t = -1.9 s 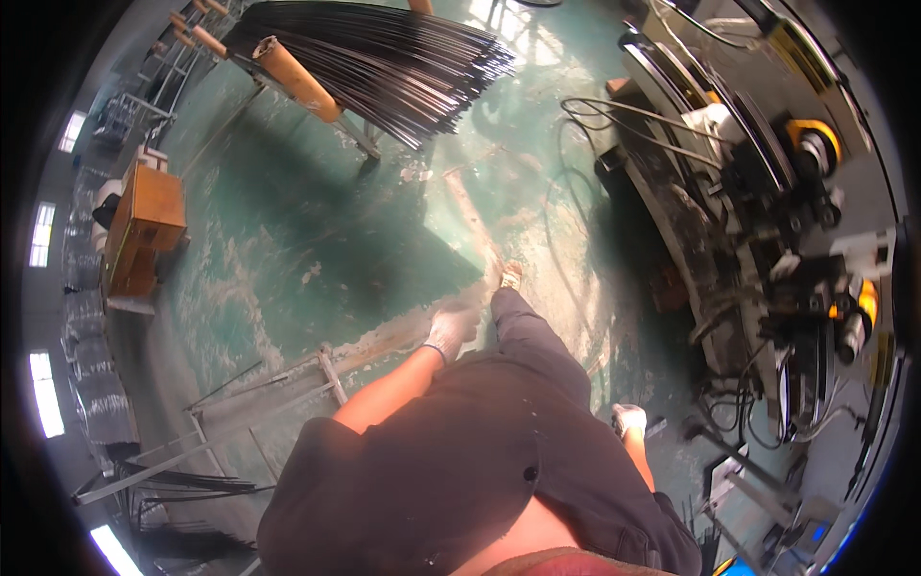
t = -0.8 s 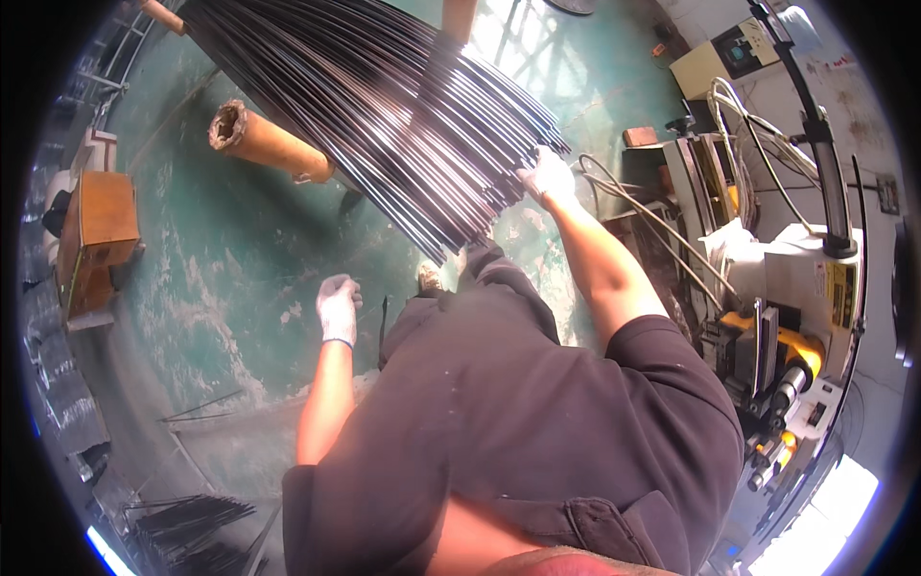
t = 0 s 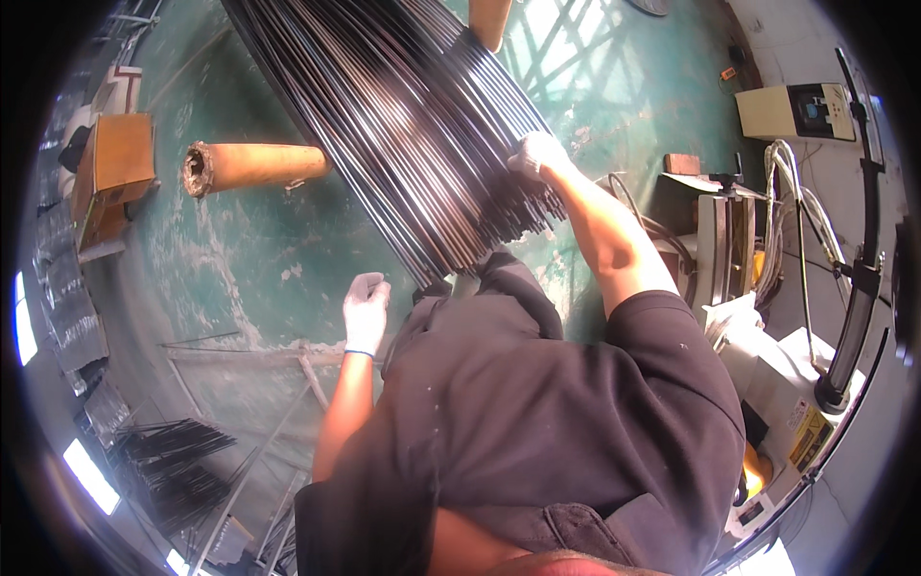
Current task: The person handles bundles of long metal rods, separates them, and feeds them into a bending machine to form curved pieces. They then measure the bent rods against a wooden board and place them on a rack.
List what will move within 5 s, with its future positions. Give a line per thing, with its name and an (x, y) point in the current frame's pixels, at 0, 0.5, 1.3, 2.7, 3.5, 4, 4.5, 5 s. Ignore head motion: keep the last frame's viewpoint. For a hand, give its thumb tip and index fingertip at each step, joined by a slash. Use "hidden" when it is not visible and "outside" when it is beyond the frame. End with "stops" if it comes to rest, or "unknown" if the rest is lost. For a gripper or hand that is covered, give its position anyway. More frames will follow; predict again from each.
small bunch of long dark metal rods: (460, 75) (443, 94) (434, 219) (680, 459) (694, 468) (689, 473) (690, 477) (690, 468)
left hand: (383, 286)/(380, 278) (399, 281)/(396, 273) (432, 174)/(441, 188) (747, 303)/(745, 311) (772, 314)/(769, 322) (755, 303)/(746, 310) (768, 303)/(765, 306) (743, 346)/(746, 342)
right hand: (513, 159)/(525, 158) (487, 169)/(487, 173) (534, 465)/(549, 466) (659, 506)/(659, 503) (681, 494)/(682, 488) stops

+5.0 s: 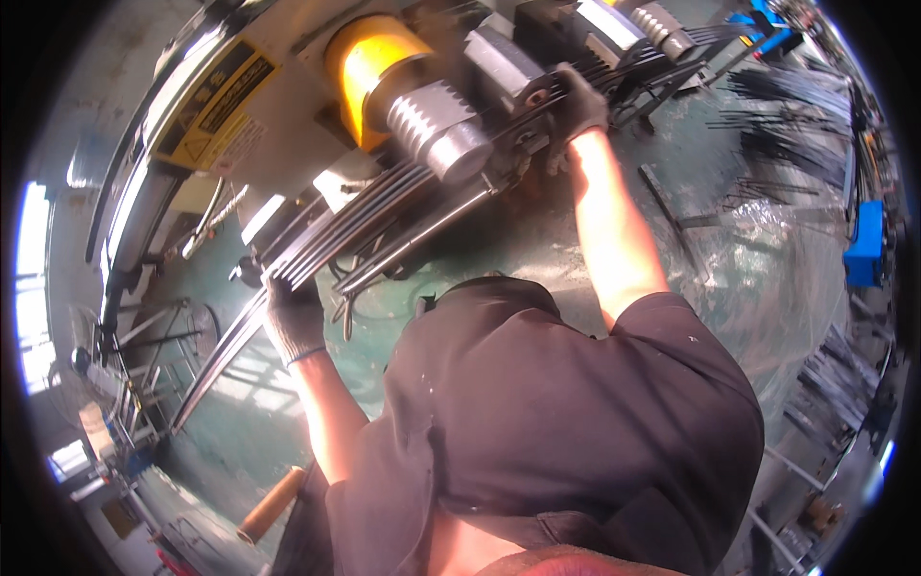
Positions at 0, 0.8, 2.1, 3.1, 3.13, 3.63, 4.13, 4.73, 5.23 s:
small bunch of long dark metal rods: (497, 134) (446, 164) (382, 215) (565, 84) stops
left hand: (288, 275)/(285, 269) (284, 275)/(293, 256) (179, 408)/(178, 399) (381, 352)/(383, 343) (382, 350)/(384, 341) (367, 307)/(369, 306) (408, 327)/(407, 323) (437, 306)/(436, 305) (388, 312)/(389, 308)
right hand: (560, 70)/(552, 80) (560, 83)/(560, 89) (543, 275)/(547, 286) (562, 266)/(571, 272) (568, 258)/(574, 265) (580, 299)/(587, 310) (561, 198)/(564, 200) (589, 241)/(596, 248) (624, 242)/(628, 248)

